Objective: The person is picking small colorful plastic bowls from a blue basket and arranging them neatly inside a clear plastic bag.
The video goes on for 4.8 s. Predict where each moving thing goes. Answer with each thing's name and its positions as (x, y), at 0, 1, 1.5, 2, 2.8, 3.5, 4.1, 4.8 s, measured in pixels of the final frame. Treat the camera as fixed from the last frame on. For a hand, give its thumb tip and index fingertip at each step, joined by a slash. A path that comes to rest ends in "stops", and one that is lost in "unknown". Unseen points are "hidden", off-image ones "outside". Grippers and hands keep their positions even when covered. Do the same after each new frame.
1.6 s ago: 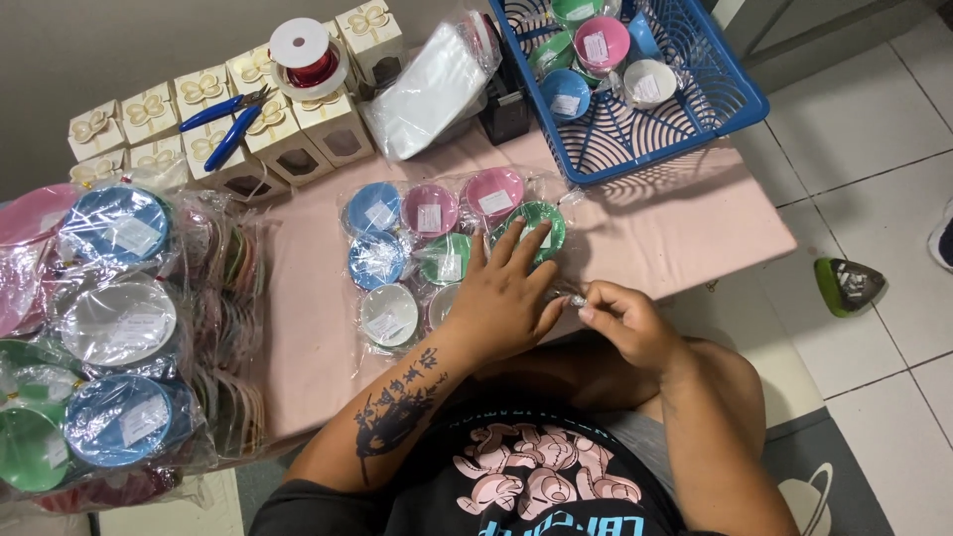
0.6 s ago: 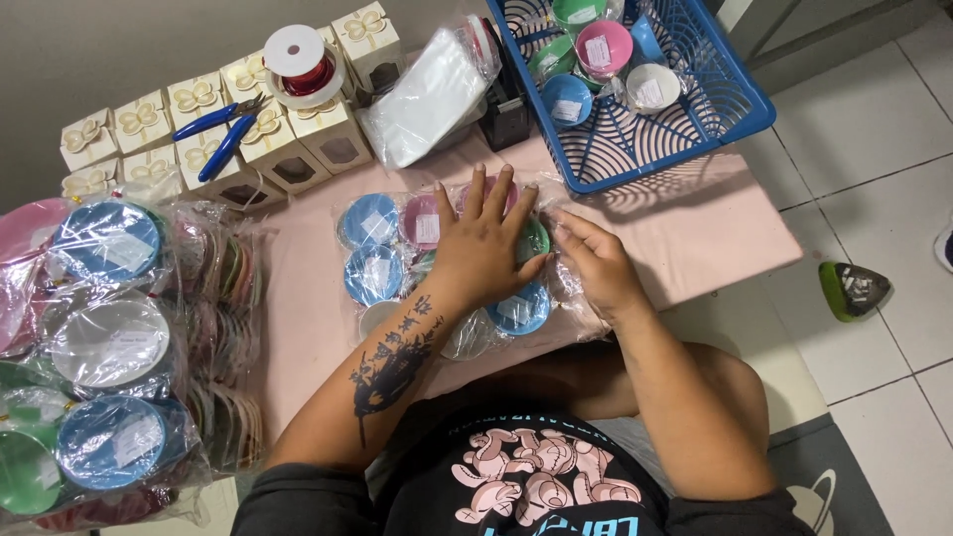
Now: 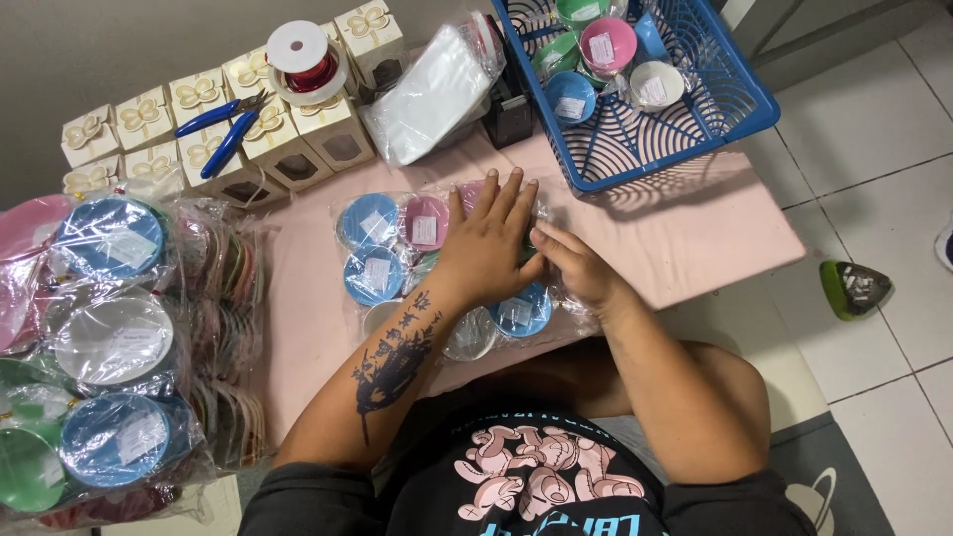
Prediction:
left hand: (538, 256)/(531, 185) (565, 309)/(570, 282) (543, 292)/(525, 234) (516, 309)/(485, 242) (528, 289)/(516, 224) (531, 293)/(517, 224) (533, 294)/(514, 225) (463, 269)/(427, 219)
right hand: (539, 230)/(519, 234) (589, 294)/(586, 300) (581, 305)/(576, 299) (557, 304)/(550, 289) (577, 255)/(579, 226) (555, 246)/(541, 239) (545, 231)/(535, 214) (522, 231)/(524, 218)

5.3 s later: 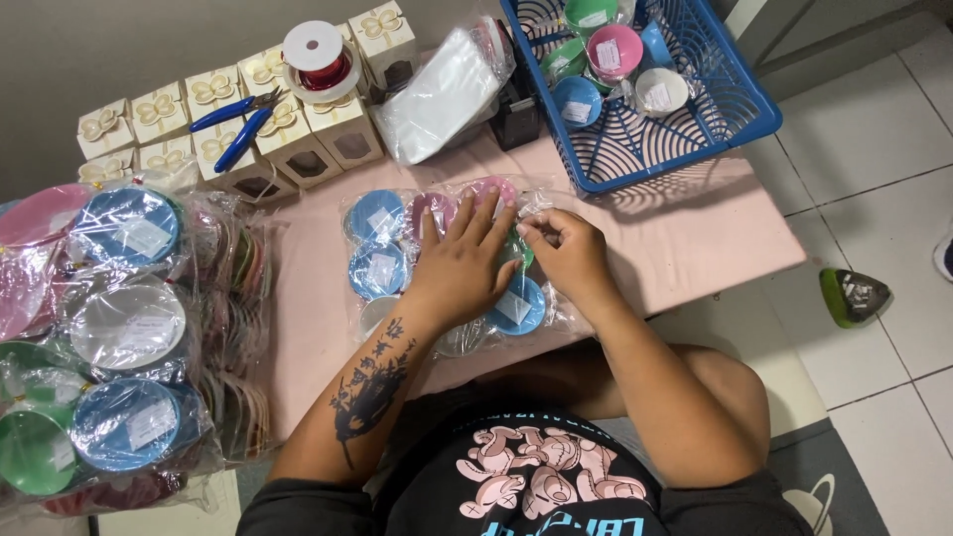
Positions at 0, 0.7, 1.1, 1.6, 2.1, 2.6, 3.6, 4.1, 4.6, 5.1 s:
small pink plastic bowl: (614, 51) (614, 51) (614, 51) (614, 51) (614, 51) (614, 51) (622, 41) (635, 15) (615, 236) (608, 217)
left hand: (516, 262)/(510, 207) (513, 260)/(503, 203) (528, 268)/(503, 204) (532, 270)/(508, 205) (528, 266)/(510, 206) (525, 266)/(506, 203) (533, 269)/(508, 194) (534, 270)/(512, 196) (536, 277)/(515, 206) (532, 290)/(519, 219)
right hand: (521, 234)/(526, 228) (541, 275)/(551, 281) (535, 281)/(538, 308) (542, 271)/(539, 304) (551, 252)/(546, 230) (544, 244)/(526, 231) (641, 62)/(652, 49) (653, 60)/(653, 43) (652, 266)/(636, 260) (639, 241)/(621, 235)

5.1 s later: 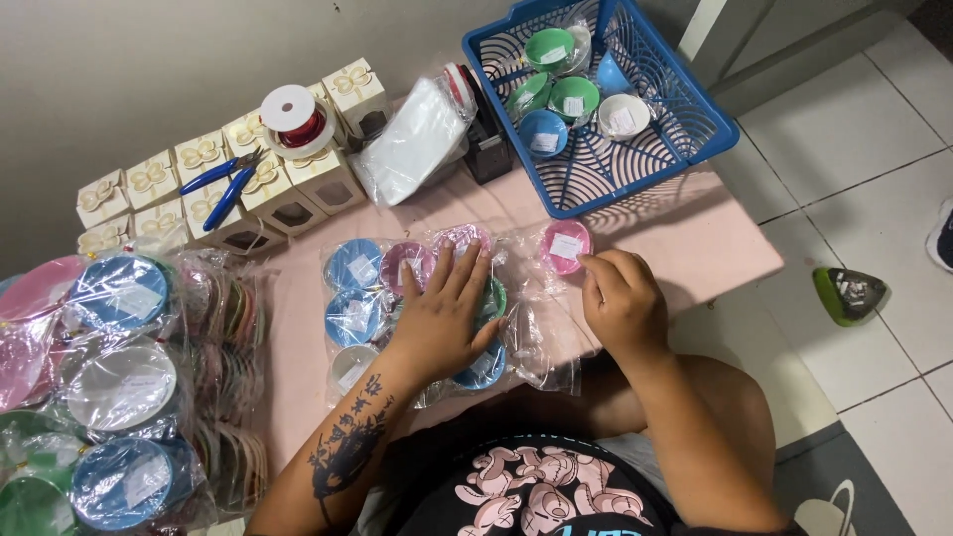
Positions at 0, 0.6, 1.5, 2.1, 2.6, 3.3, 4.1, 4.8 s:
small pink plastic bowl: (564, 246) (510, 252) stops
small blue plastic bowl: (542, 134) (542, 134) (542, 134) (546, 139) (581, 230) (530, 302) (511, 299) (510, 295)
left hand: (502, 320)/(485, 253) (503, 323)/(484, 256) (507, 293)/(487, 236) (507, 293)/(489, 238) (506, 291)/(485, 235) (505, 316)/(491, 256) stops
right hand: (597, 265)/(580, 261) (545, 266)/(534, 260) (588, 146)/(579, 128) (582, 140)/(578, 126) (629, 237)/(623, 228) (569, 319)/(562, 317) (538, 300)/(532, 289) (544, 262)/(534, 244)

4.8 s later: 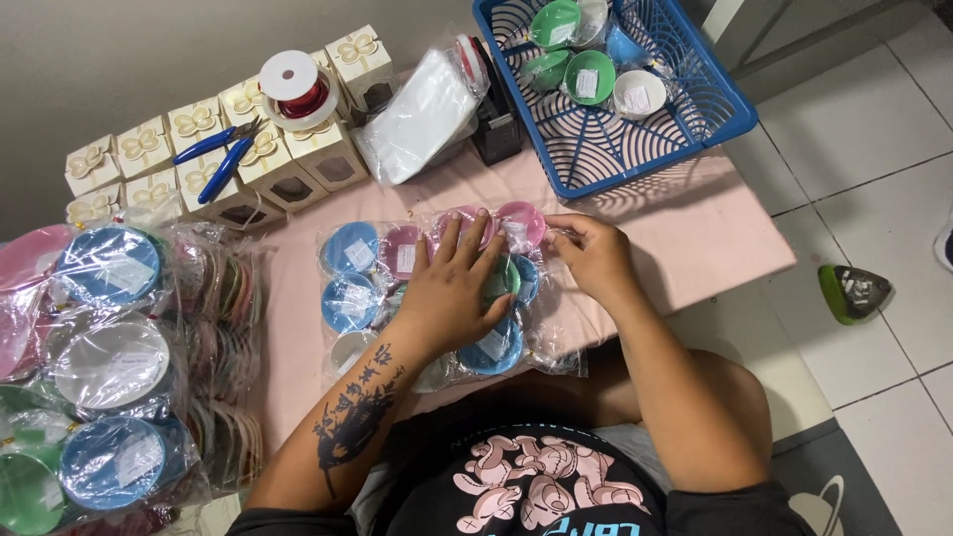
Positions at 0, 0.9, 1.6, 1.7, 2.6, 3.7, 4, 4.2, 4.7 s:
small white plastic bowl: (639, 95) (639, 95) (642, 80) (636, 90) (582, 309) (543, 316) (537, 320) stops
left hand: (510, 296)/(499, 233) (509, 290)/(501, 232) (510, 291)/(502, 230) (510, 291)/(502, 230) (520, 325)/(530, 257) (545, 350)/(558, 326) (558, 351)/(566, 328) (560, 355)/(571, 333) (563, 365)/(577, 333)
right hand: (559, 240)/(549, 221) (568, 235)/(555, 212) (624, 119)/(615, 118) (636, 107)/(629, 110) (630, 307)/(616, 301) (571, 312)/(575, 303) (561, 314)/(561, 306) (565, 319)/(553, 307) (566, 327)/(555, 316)

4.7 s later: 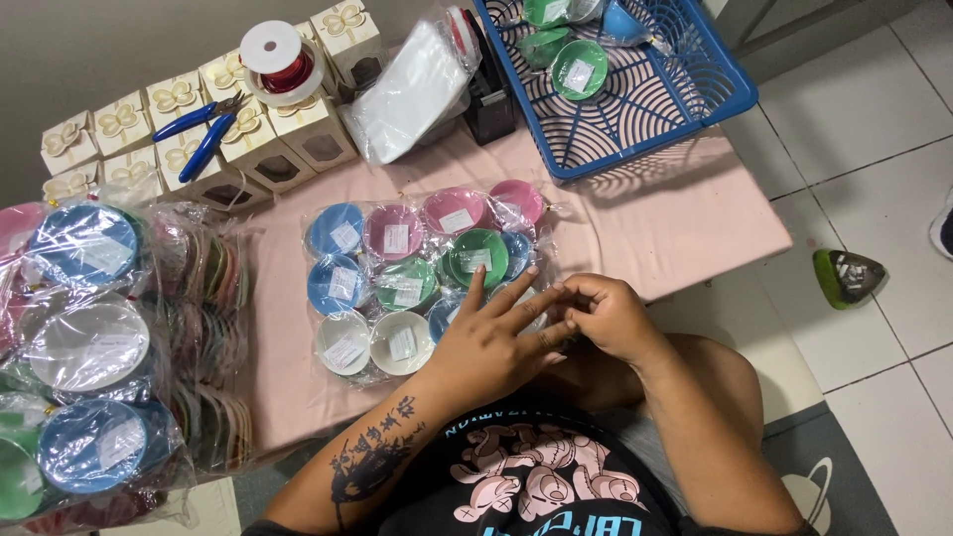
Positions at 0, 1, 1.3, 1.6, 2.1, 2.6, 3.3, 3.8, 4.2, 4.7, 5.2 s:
small blue plastic bowl: (517, 253) (523, 258) (527, 260) (527, 260) (526, 262) (530, 270) stops
small white plastic bowl: (533, 314) (552, 313) stops
small green plastic bowl: (579, 69) (579, 69) (579, 69) (579, 69) (579, 69) (579, 69) (579, 69) (586, 70) (595, 118) (606, 113) (600, 222)
left hand: (561, 354)/(576, 321) (520, 302)/(496, 240) (516, 300)/(502, 235) (506, 299)/(508, 236) (510, 299)/(503, 249) (517, 267)/(495, 203) (516, 267)/(500, 207) (520, 269)/(499, 205) (518, 267)/(503, 205) (519, 269)/(504, 206) (517, 275)/(506, 209)
right hand: (564, 315)/(553, 303) (551, 251)/(550, 249) (561, 259)/(557, 254) (562, 262)/(554, 245) (564, 263)/(553, 249) (596, 209)/(589, 198) (607, 198)/(595, 193) (597, 62)/(585, 26) (616, 100)/(584, 56) (636, 91)/(629, 84) (626, 218)/(634, 196)

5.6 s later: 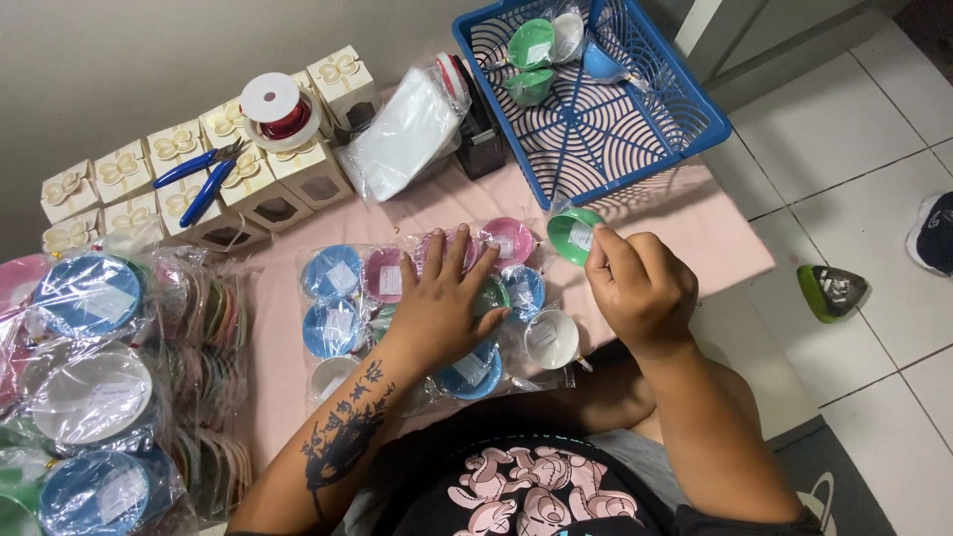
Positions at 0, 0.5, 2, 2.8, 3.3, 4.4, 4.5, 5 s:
small white plastic bowl: (551, 338) (551, 338) (551, 338) (551, 338) (551, 338) (525, 347) stops
small green plastic bowl: (575, 235) (533, 237) (499, 249) (497, 259) (486, 253) (493, 238) stops
left hand: (504, 307)/(492, 245) (504, 306)/(490, 238) (488, 227)/(478, 214) (503, 218)/(498, 205) (504, 292)/(474, 232) (492, 366)/(445, 286) (469, 359)/(421, 286) (462, 359)/(418, 293)
right hand: (611, 230)/(601, 232) (555, 221)/(550, 224) (528, 255)/(523, 233) (520, 256)/(516, 237) (513, 255)/(508, 236) (534, 317)/(526, 312) (538, 301)/(525, 296) (498, 309)/(488, 290)

